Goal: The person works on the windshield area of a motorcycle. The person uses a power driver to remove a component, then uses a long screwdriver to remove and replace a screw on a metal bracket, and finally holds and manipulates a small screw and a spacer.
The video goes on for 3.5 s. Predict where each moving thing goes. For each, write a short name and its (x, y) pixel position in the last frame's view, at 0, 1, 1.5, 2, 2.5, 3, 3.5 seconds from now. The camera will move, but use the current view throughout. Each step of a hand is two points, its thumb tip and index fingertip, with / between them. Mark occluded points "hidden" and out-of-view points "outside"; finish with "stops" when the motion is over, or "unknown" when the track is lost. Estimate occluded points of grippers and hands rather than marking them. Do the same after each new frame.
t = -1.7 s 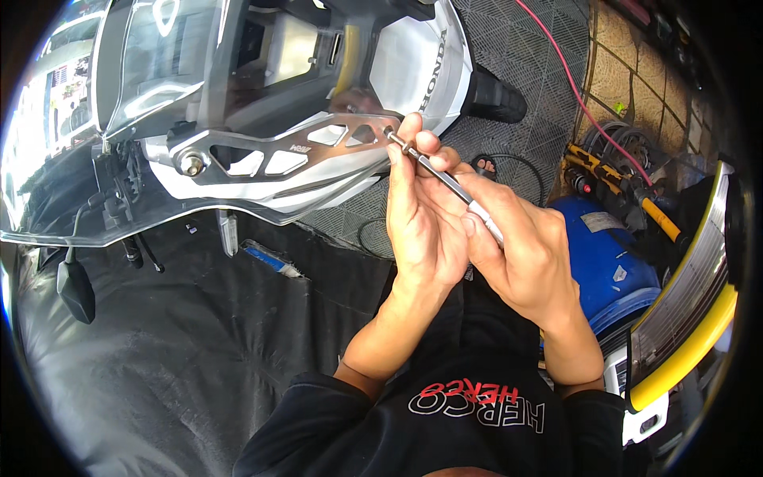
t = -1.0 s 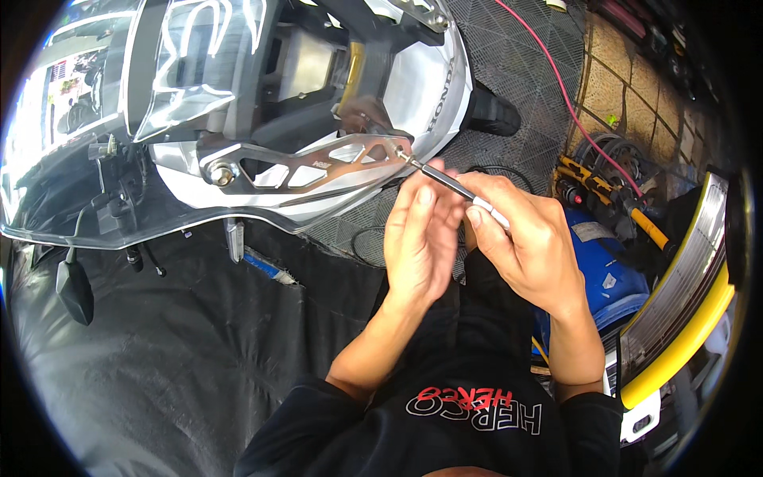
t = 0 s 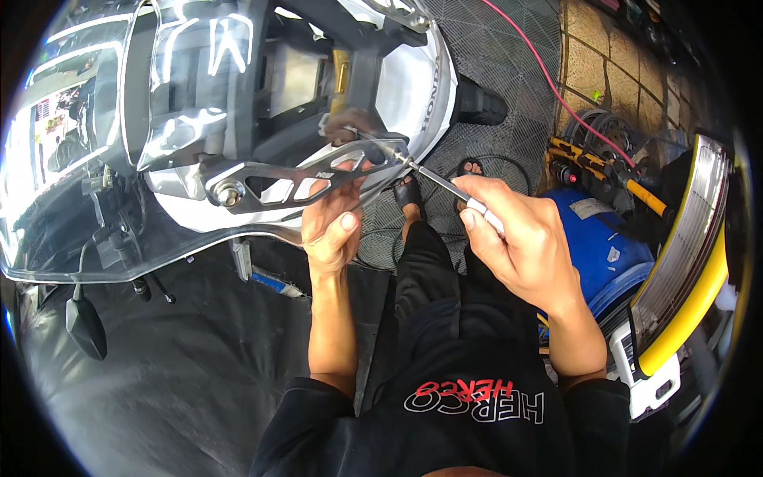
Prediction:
long screwdriver with silver grip: (465, 198) (463, 194) (462, 193) (460, 193) (462, 192) (457, 193) (454, 180)
left hand: (353, 228)/(334, 164) (346, 233)/(346, 169) (348, 229)/(351, 164) (349, 219)/(350, 172) (351, 219)/(348, 174) (345, 215)/(335, 165) (404, 196)/(426, 166)
right hand: (468, 214)/(464, 184) (468, 212)/(462, 180) (466, 210)/(461, 180) (465, 211)/(461, 179) (462, 208)/(462, 184) (454, 210)/(459, 187) (462, 178)/(466, 182)

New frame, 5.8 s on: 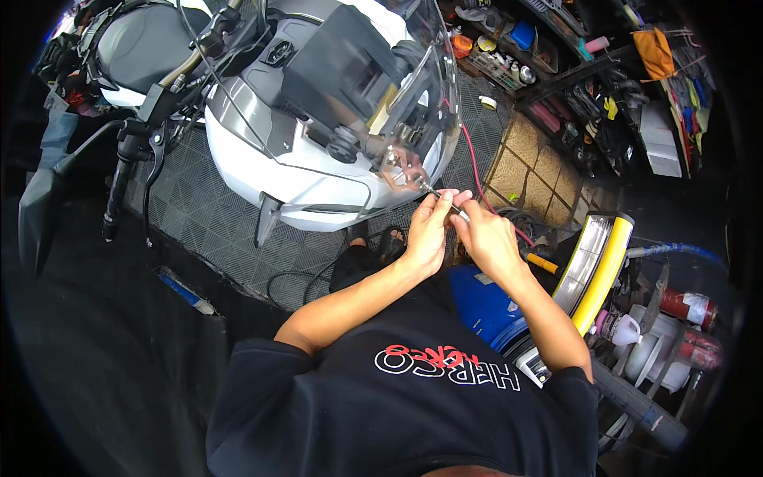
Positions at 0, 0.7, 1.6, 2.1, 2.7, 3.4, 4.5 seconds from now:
long screwdriver with silver grip: (453, 207) (453, 211) (439, 204) (435, 203) (432, 200) (448, 208) (452, 213)
left hand: (445, 193)/(456, 193) (421, 225)/(432, 224) (356, 184)/(386, 181) (370, 171)/(394, 176) (363, 177)/(391, 181) (367, 249)/(381, 249) (433, 190)/(443, 194)
right hand: (457, 214)/(463, 211) (458, 201)/(451, 220) (441, 203)/(449, 226) (439, 205)/(444, 218) (435, 199)/(433, 217) (444, 190)/(443, 204) (468, 204)/(464, 216)

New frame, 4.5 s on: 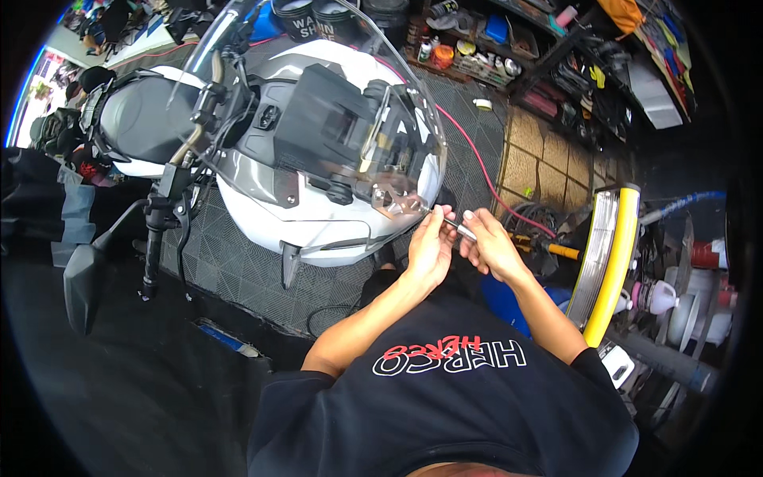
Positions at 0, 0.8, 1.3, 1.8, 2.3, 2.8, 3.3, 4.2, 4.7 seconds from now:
right hand: (467, 215)/(467, 227) (467, 233)/(467, 234) (466, 239)/(471, 226) (467, 237)/(474, 227) (466, 239)/(472, 226) (464, 239)/(466, 222) (461, 234)/(469, 228) (462, 216)/(462, 236) (455, 219)/(459, 236)

